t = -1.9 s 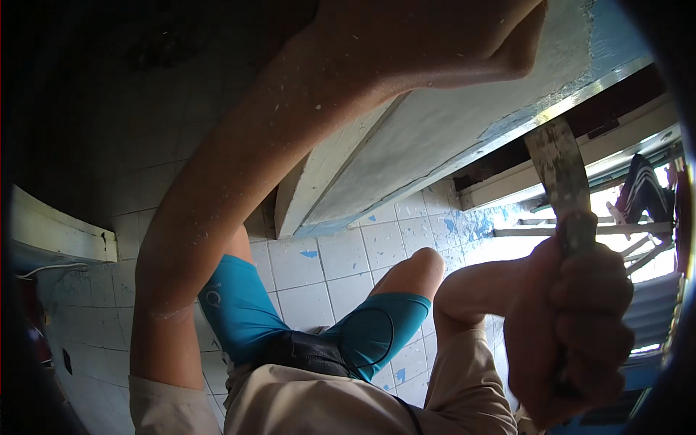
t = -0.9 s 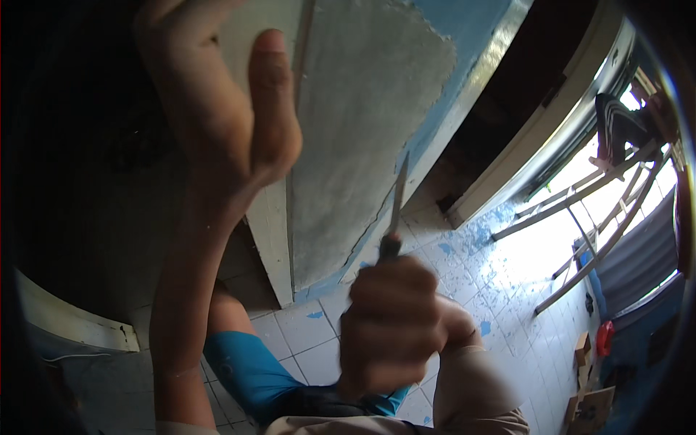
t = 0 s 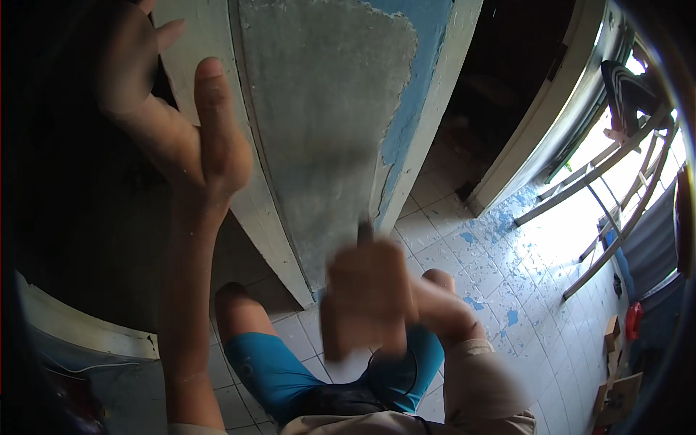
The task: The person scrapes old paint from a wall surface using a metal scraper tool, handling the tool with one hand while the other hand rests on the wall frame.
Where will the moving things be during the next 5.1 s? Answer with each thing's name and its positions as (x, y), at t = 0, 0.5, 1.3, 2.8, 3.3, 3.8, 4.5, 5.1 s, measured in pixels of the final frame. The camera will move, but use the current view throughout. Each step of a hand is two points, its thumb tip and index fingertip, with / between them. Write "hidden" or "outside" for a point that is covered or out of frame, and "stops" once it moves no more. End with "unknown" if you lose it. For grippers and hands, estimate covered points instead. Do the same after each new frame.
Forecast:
metal paint scraper with dark handle: (365, 223) (358, 210) (375, 206) (368, 270) (342, 228) (350, 275) (368, 225) (357, 224)
left hand: (215, 41)/(161, 24) (208, 48)/(155, 29) (206, 55)/(163, 32) (207, 62)/(165, 33) (193, 60)/(142, 40) (184, 58)/(129, 44) (184, 61)/(128, 42) (169, 59)/(120, 40)
right hand: (314, 311)/(348, 316) (289, 325)/(319, 332) (324, 319)/(348, 322) (365, 385)/(358, 361) (300, 350)/(323, 321) (330, 355)/(346, 352) (331, 361)/(351, 331) (316, 326)/(341, 307)

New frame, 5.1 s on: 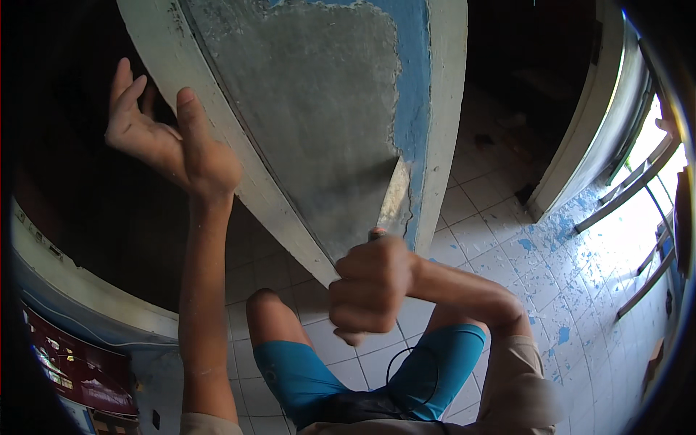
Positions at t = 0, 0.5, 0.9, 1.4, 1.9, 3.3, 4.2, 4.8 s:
metal paint scraper with dark handle: (381, 226) (402, 203) (365, 248) (370, 275) (382, 212) (361, 255) (402, 133) (381, 123)
left hand: (183, 90)/(139, 83) (187, 89)/(141, 83) (179, 93)/(133, 88) (192, 86)/(142, 80) (191, 89)/(142, 82) (206, 92)/(168, 77) (195, 95)/(156, 87) (207, 87)/(171, 82)
right hand: (330, 323)/(358, 308) (338, 306)/(363, 298) (320, 347)/(343, 332) (329, 363)/(354, 351) (327, 297)/(357, 289) (272, 302)/(322, 278) (265, 235)/(327, 217) (239, 234)/(280, 195)

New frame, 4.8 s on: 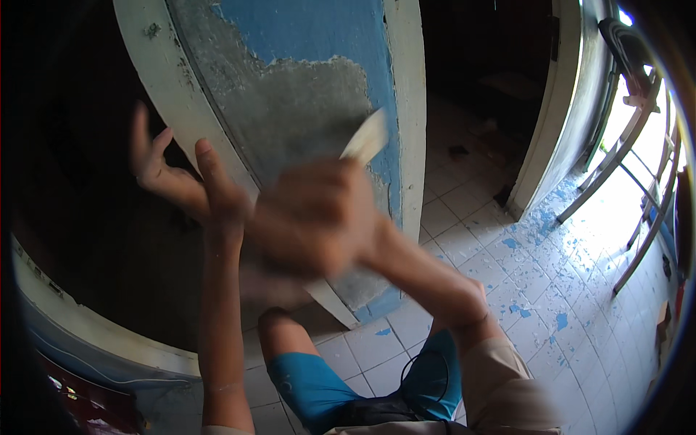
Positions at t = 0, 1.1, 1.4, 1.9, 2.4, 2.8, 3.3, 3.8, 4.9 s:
metal paint scraper with dark handle: (352, 157) (325, 223) (331, 214) (328, 208) (334, 158) (343, 189) (359, 180) (362, 241) (351, 221)
right hand: (244, 261)/(275, 225) (259, 415)/(308, 345) (277, 419)/(311, 321) (276, 411)/(313, 317) (206, 315)/(276, 252) (251, 398)/(315, 295) (256, 295)/(281, 270) (300, 391)/(339, 331) (287, 337)/(339, 302)

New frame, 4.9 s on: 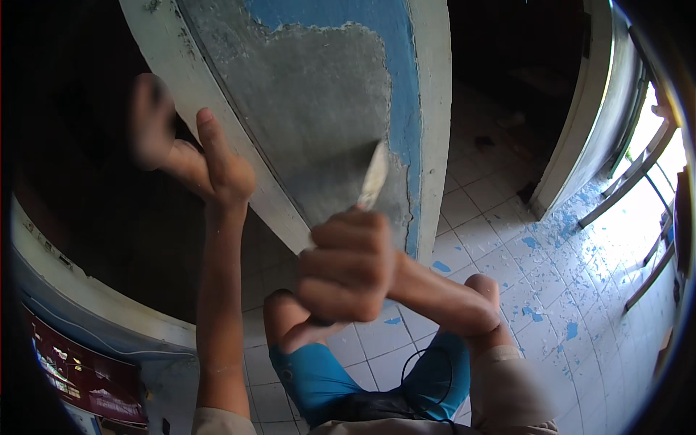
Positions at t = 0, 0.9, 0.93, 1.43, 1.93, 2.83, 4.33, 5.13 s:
metal paint scraper with dark handle: (362, 204) (399, 303) (400, 306) (467, 319) (414, 286) (376, 233) (391, 192) (384, 200)
left hand: (205, 108)/(166, 103) (210, 110)/(171, 98) (210, 111)/(171, 99) (208, 110)/(165, 98) (236, 193)/(170, 174) (283, 187)/(209, 186) (296, 185)/(223, 183) (291, 183)/(222, 184)
right hand: (281, 325)/(343, 291) (414, 331)/(415, 333) (427, 327)/(426, 328) (513, 302)/(502, 310) (410, 289)/(405, 281) (373, 220)/(370, 243) (387, 193)/(382, 225) (381, 202)/(376, 237)

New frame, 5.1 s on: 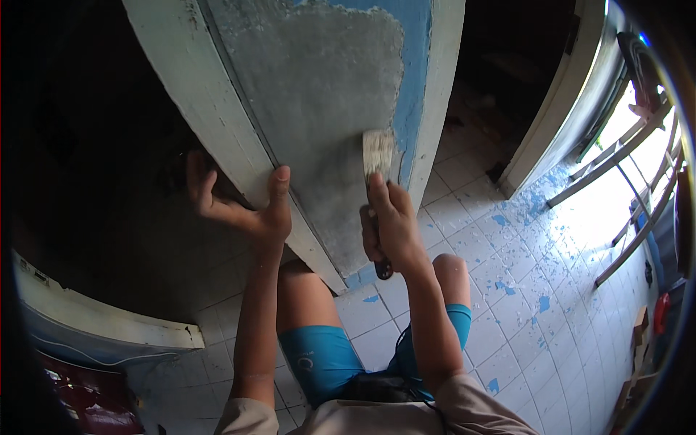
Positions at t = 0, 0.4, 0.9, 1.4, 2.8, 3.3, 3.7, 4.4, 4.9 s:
metal paint scraper with dark handle: (376, 182) (381, 197) (377, 175) (375, 179) (378, 179) (376, 197) (377, 166) (376, 190) (378, 202)
right hand: (374, 184)/(367, 217) (379, 178)/(372, 211) (379, 166)/(370, 203) (376, 171)/(370, 206) (380, 174)/(372, 212) (375, 181)/(369, 215) (378, 166)/(369, 205) (377, 177)/(372, 214) (379, 177)/(373, 213)

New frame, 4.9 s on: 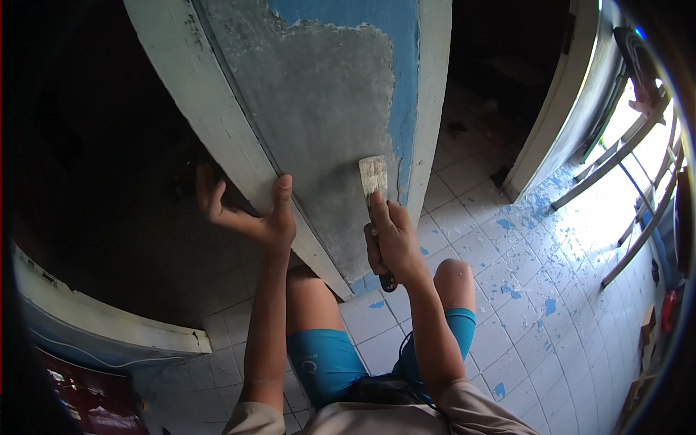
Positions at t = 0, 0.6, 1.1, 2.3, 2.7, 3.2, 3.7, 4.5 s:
metal paint scraper with dark handle: (375, 203) (373, 195) (387, 245) (380, 190) (383, 191) (368, 171) (377, 155) (383, 145)
left hand: (286, 175)/(219, 178) (288, 179)/(218, 180) (290, 177)/(216, 177) (286, 176)/(210, 169) (284, 177)/(211, 169) (281, 180)/(213, 169) (286, 173)/(219, 163) (289, 176)/(224, 163)
right hand: (376, 179)/(372, 215) (375, 170)/(370, 208) (367, 257)/(391, 230) (368, 212)/(383, 163) (374, 208)/(383, 168) (362, 183)/(377, 142) (369, 174)/(386, 135) (371, 160)/(387, 120)

